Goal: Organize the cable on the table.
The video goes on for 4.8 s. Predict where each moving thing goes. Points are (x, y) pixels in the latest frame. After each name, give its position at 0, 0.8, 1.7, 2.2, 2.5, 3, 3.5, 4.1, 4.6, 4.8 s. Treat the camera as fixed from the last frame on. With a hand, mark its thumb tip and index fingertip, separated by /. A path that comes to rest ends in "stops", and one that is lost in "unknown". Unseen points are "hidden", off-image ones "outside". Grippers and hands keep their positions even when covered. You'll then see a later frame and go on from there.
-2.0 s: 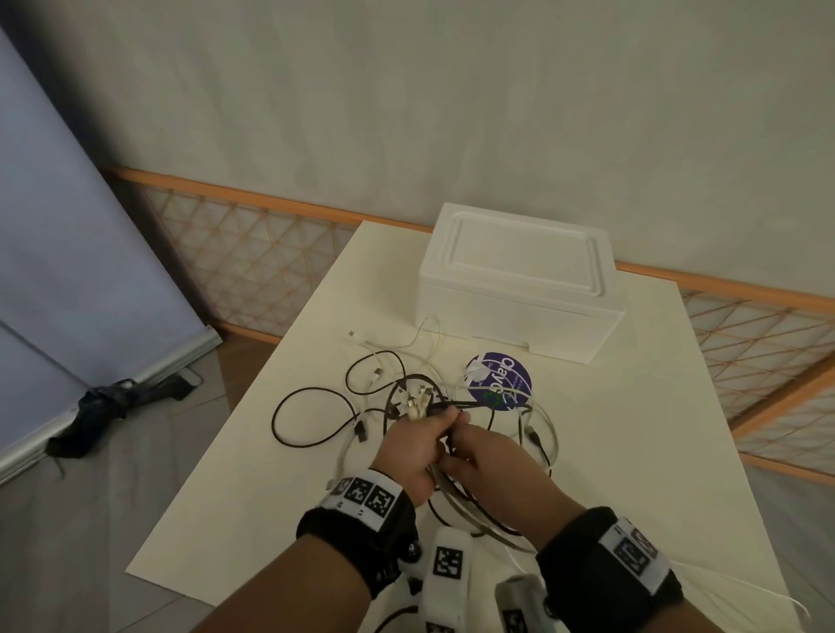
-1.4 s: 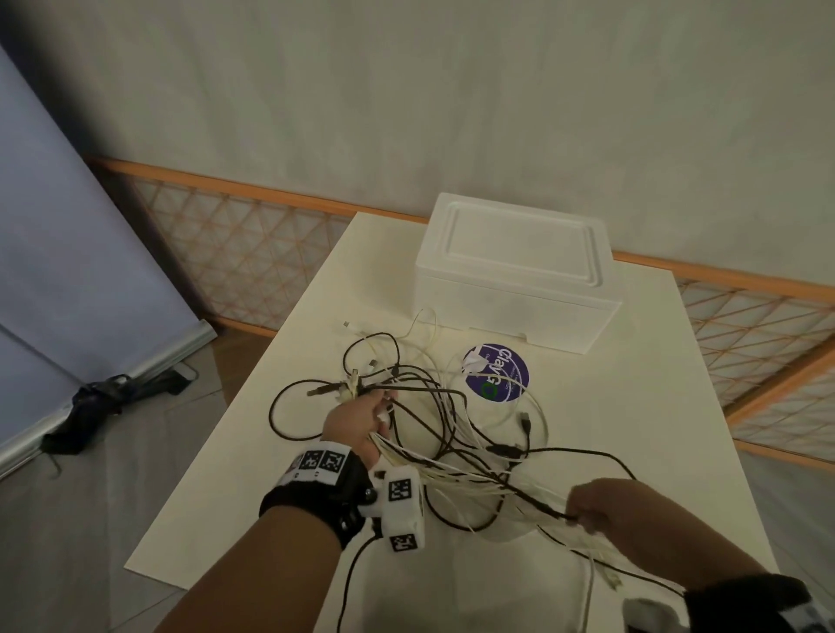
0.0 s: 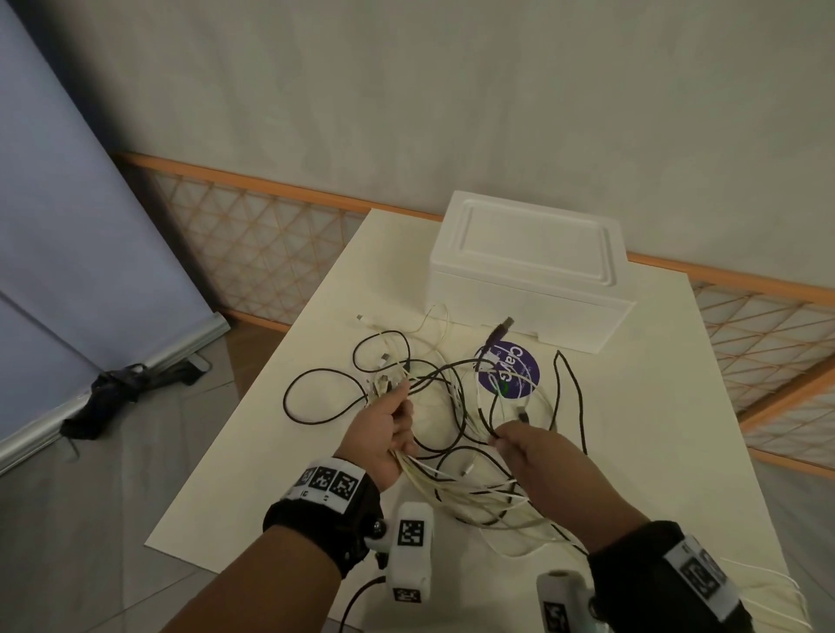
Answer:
bundle of black and white cables: (441, 478) (421, 510) (443, 510) (417, 501) (458, 532) (408, 493) (445, 467) (401, 468) (417, 456) (401, 449)
left hand: (408, 381)/(413, 408) (405, 420)/(403, 430) (422, 426)/(427, 445) (301, 414)/(292, 433) (429, 428)/(434, 438) (345, 389)/(335, 399) (443, 403)/(452, 379) (354, 361)/(349, 364) (406, 369)/(412, 370) (401, 347)/(414, 346)
right hand: (496, 439)/(489, 445) (449, 505)/(429, 491) (469, 526)/(458, 511) (580, 471)/(575, 473) (520, 462)/(518, 460) (584, 410)/(588, 414) (463, 414)/(477, 425) (501, 373)/(498, 388) (427, 376)/(426, 349) (398, 403)/(383, 387)

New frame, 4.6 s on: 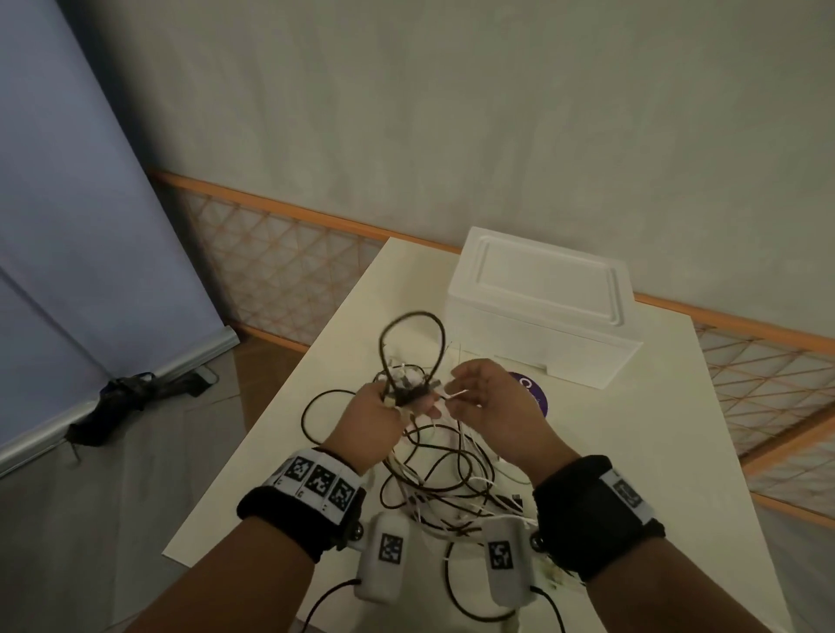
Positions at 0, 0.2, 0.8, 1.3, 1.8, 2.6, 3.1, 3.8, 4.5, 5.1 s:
bundle of black and white cables: (437, 480) (422, 473) (414, 462) (419, 450) (427, 423) (430, 485) (427, 478) (426, 490) (413, 488) (446, 499)
left hand: (429, 396)/(436, 397) (430, 376)/(442, 376) (389, 367)/(389, 370) (411, 368)/(414, 362) (425, 351)/(427, 342) (385, 394)/(387, 384) (414, 407)/(412, 388) (372, 397)/(363, 407) (289, 368)/(296, 419) (373, 391)/(377, 442)
right hand: (449, 404)/(449, 378) (419, 428)/(404, 412) (443, 340)/(438, 344) (454, 307)/(452, 306) (433, 347)/(423, 351) (648, 467)/(639, 441) (451, 412)/(440, 410) (519, 458)/(504, 393) (501, 532)/(523, 495) (473, 520)/(477, 518)

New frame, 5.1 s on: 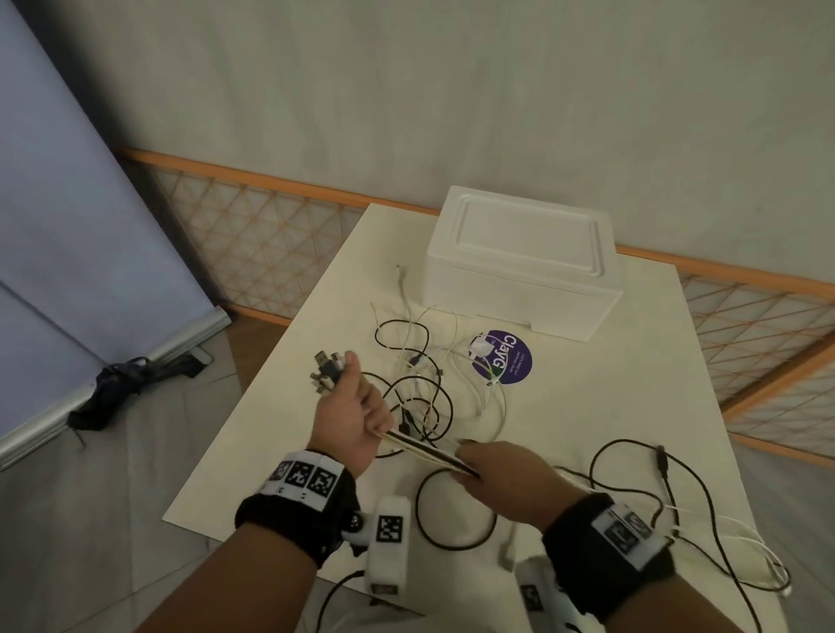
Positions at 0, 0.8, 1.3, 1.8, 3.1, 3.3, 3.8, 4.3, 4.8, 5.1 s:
bundle of black and white cables: (428, 450) (472, 521) (454, 523) (448, 550) (458, 551) (460, 541) (460, 502) (460, 506) (443, 508) (439, 525)
left hand: (350, 352)/(356, 400) (443, 438)/(438, 452) (447, 484)/(458, 477) (437, 505)/(444, 497) (390, 464)/(380, 489) (404, 445)/(407, 462) (459, 440)/(474, 436) (472, 420)/(467, 436) (369, 411)/(352, 433) (336, 431)/(335, 455)
right hand: (456, 469)/(460, 466) (509, 474)/(506, 399) (417, 456)/(416, 454) (403, 484)/(395, 468) (519, 474)/(516, 456) (517, 470)/(518, 468) (472, 423)/(463, 418) (453, 415)/(454, 408) (505, 427)/(535, 453) (554, 452)/(575, 462)

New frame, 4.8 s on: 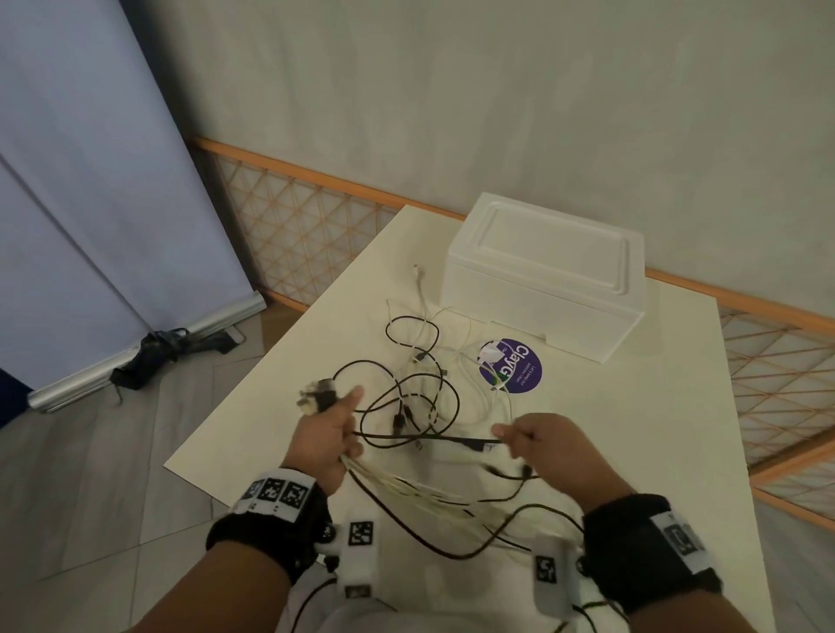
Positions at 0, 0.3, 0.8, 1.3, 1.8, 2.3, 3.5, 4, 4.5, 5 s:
bundle of black and white cables: (417, 496) (413, 513) (415, 480) (413, 480) (404, 483) (396, 491) (365, 467) (386, 442) (413, 439) (398, 431)
long black USB cable: (398, 402) (398, 402) (398, 402) (398, 402) (398, 402) (398, 402) (377, 377) (383, 324) (448, 369) (489, 359)
left hand: (361, 390)/(341, 408) (329, 406)/(323, 428) (390, 403)/(398, 432) (321, 395)/(321, 426) (377, 404)/(381, 434) (273, 410)/(273, 437) (364, 405)/(371, 406) (390, 376)/(399, 386) (367, 370)/(375, 373) (403, 380)/(410, 385)
right hand: (493, 426)/(520, 457) (544, 462)/(565, 477) (430, 507)/(428, 473) (504, 491)/(499, 488) (424, 493)/(431, 426) (519, 538)/(517, 543) (392, 450)/(391, 439) (403, 349)/(398, 353) (544, 389)/(524, 404) (408, 386)/(399, 371)

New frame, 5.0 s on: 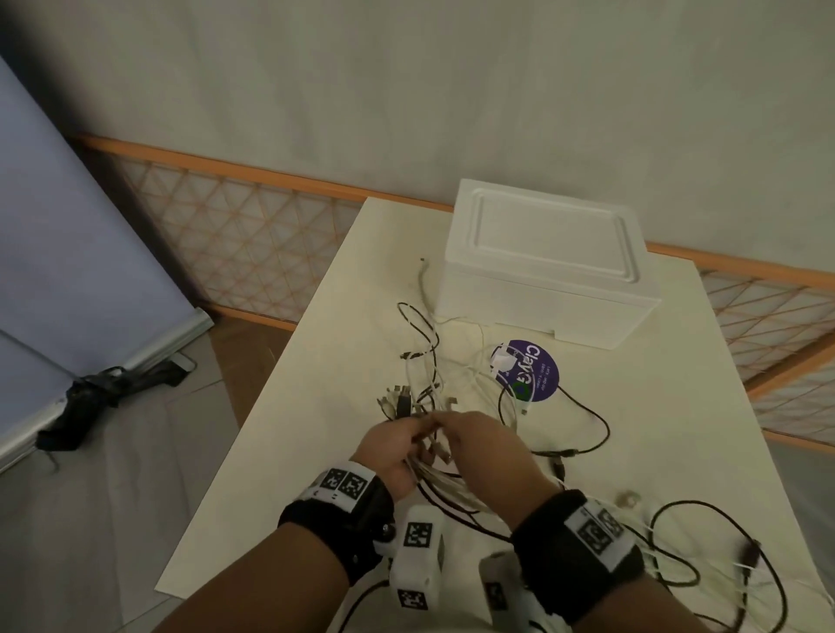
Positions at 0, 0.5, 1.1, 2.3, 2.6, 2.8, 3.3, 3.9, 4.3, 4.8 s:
bundle of black and white cables: (441, 486) (455, 481) (448, 525) (453, 470) (447, 472) (448, 476) (433, 494) (432, 489) (474, 502) (428, 495)
long black USB cable: (574, 418) (507, 436) (479, 417) (519, 463) (513, 468) (515, 475) (585, 484) hidden hidden hidden
left hand: (431, 422)/(440, 426) (416, 395)/(423, 400) (425, 441)/(426, 454) (407, 393)/(412, 390) (389, 387)/(393, 390) (394, 381)/(388, 397) (342, 392)/(330, 427) (312, 394)/(293, 432) (276, 410)/(270, 441) (384, 400)/(385, 429)
right hand: (444, 432)/(426, 414) (511, 452)/(508, 456) (485, 407)/(482, 410) (529, 464)/(569, 485) (521, 474)/(567, 496) (520, 481)/(563, 499) (589, 456)/(620, 480) (539, 513)/(537, 505) (674, 527)/(690, 521) (450, 507)/(442, 433)

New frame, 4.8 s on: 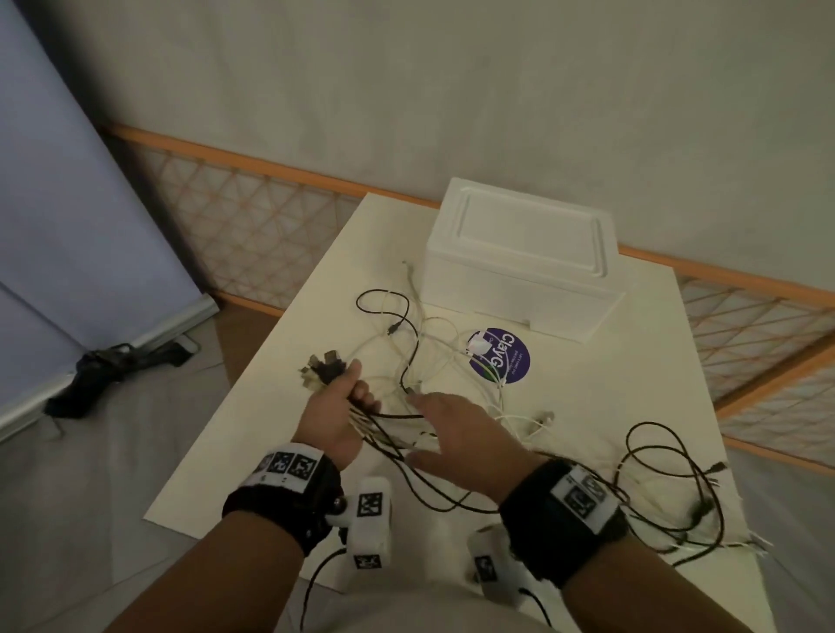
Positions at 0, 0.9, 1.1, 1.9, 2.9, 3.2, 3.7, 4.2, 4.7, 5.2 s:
bundle of black and white cables: (389, 446) (402, 445) (416, 461) (400, 455) (364, 454) (400, 443) (433, 426) (410, 438) (431, 442) (446, 449)
thin black USB cable: (408, 329) (408, 329) (408, 329) (408, 329) (406, 335) (394, 364) (472, 420) (421, 399) (470, 427) (490, 447)
left hand: (357, 362)/(354, 384) (350, 379)/(353, 415) (275, 381)/(282, 408) (331, 366)/(332, 396) (360, 382)/(375, 391) (385, 357)/(397, 365) (383, 337)/(388, 342) (408, 354)/(415, 353) (400, 351)/(407, 352) (403, 350)/(407, 360)
right hand: (405, 453)/(406, 393) (438, 451)/(427, 443) (536, 483)/(525, 484) (448, 494)/(440, 469) (408, 387)/(405, 384) (426, 421)/(419, 417) (557, 457)/(553, 460) (419, 391)/(424, 378) (491, 453)/(492, 450) (530, 473)/(519, 459)

